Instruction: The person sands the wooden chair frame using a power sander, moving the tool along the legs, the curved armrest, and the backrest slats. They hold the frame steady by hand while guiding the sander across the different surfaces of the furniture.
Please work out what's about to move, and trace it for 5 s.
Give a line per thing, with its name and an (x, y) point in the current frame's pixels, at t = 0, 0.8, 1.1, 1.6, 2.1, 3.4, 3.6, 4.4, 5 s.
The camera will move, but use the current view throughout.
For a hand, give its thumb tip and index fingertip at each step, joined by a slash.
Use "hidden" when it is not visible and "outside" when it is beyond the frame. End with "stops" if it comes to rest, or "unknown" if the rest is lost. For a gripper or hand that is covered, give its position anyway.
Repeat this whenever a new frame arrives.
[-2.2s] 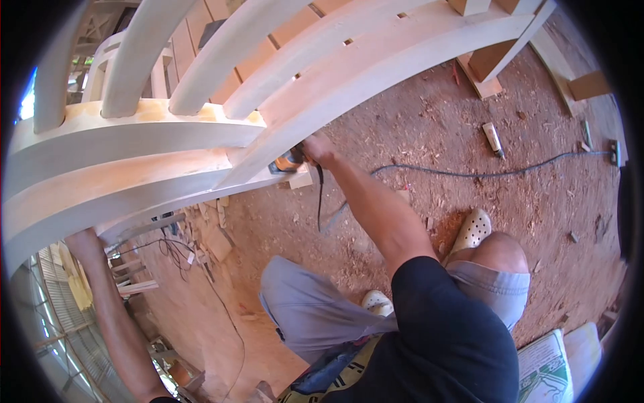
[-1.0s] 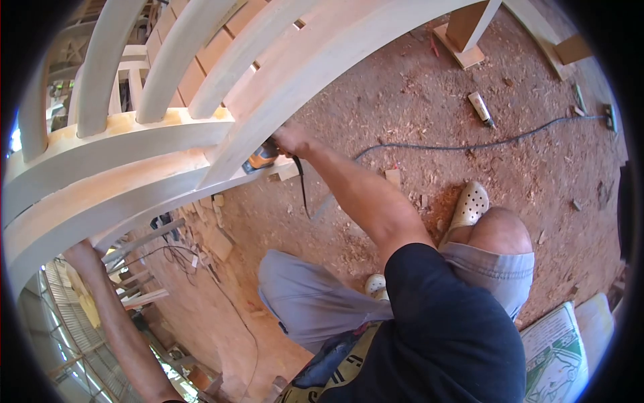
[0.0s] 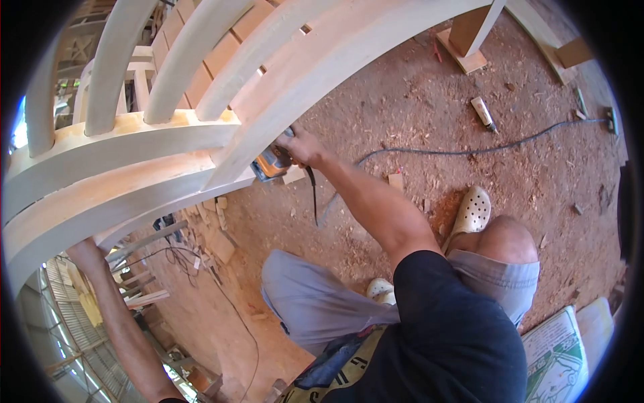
orange and black power sander: (273, 159) (276, 153) (286, 153) (293, 153) (293, 152) (293, 155) (291, 154) (281, 157) (280, 156)
left hand: (74, 221)/(71, 214) (75, 224)/(70, 218) (81, 232)/(75, 226) (81, 235)/(75, 230) (80, 240)/(76, 233) (79, 236)/(75, 231) (79, 236)/(74, 231) (81, 235)/(76, 230) (77, 231)/(76, 226)
right hand: (274, 141)/(283, 128) (273, 129)/(276, 127) (288, 131)/(293, 127) (294, 133)/(303, 127) (295, 127)/(301, 127) (297, 134)/(305, 129) (291, 132)/(299, 127) (281, 131)/(288, 129) (278, 131)/(284, 126)

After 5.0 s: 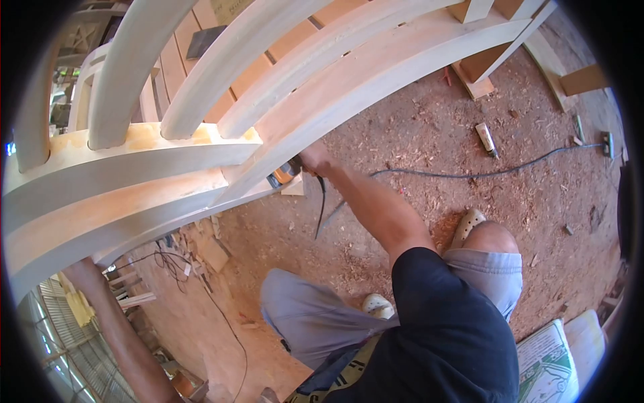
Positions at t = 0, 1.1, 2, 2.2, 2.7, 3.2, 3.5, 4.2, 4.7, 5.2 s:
right hand: (286, 145)/(291, 140) (299, 141)/(304, 143) (276, 147)/(282, 146) (291, 146)/(301, 142) (298, 156)/(307, 149) (277, 155)/(285, 146) (298, 152)/(307, 147) (288, 155)/(299, 148) (267, 142)/(270, 144) (298, 150)/(307, 146)

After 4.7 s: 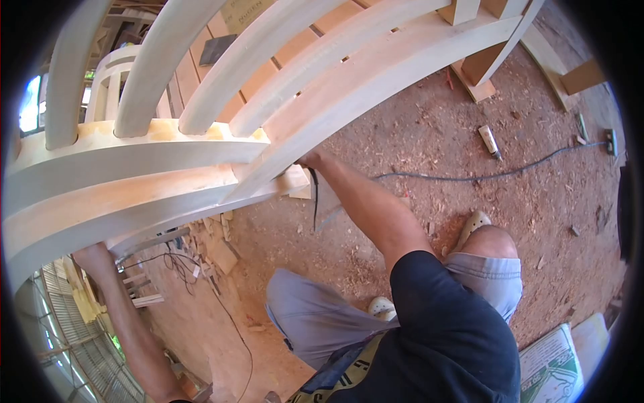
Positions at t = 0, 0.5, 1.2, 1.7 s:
orange and black power sander: (299, 175) (305, 172) (347, 183) (366, 184)
left hand: (87, 224)/(82, 220) (86, 227)/(83, 222) (88, 219)/(84, 216) (92, 255)/(98, 234)
right hand: (276, 145)/(279, 147) (306, 153)/(315, 150) (360, 170)/(359, 168) (378, 168)/(380, 172)

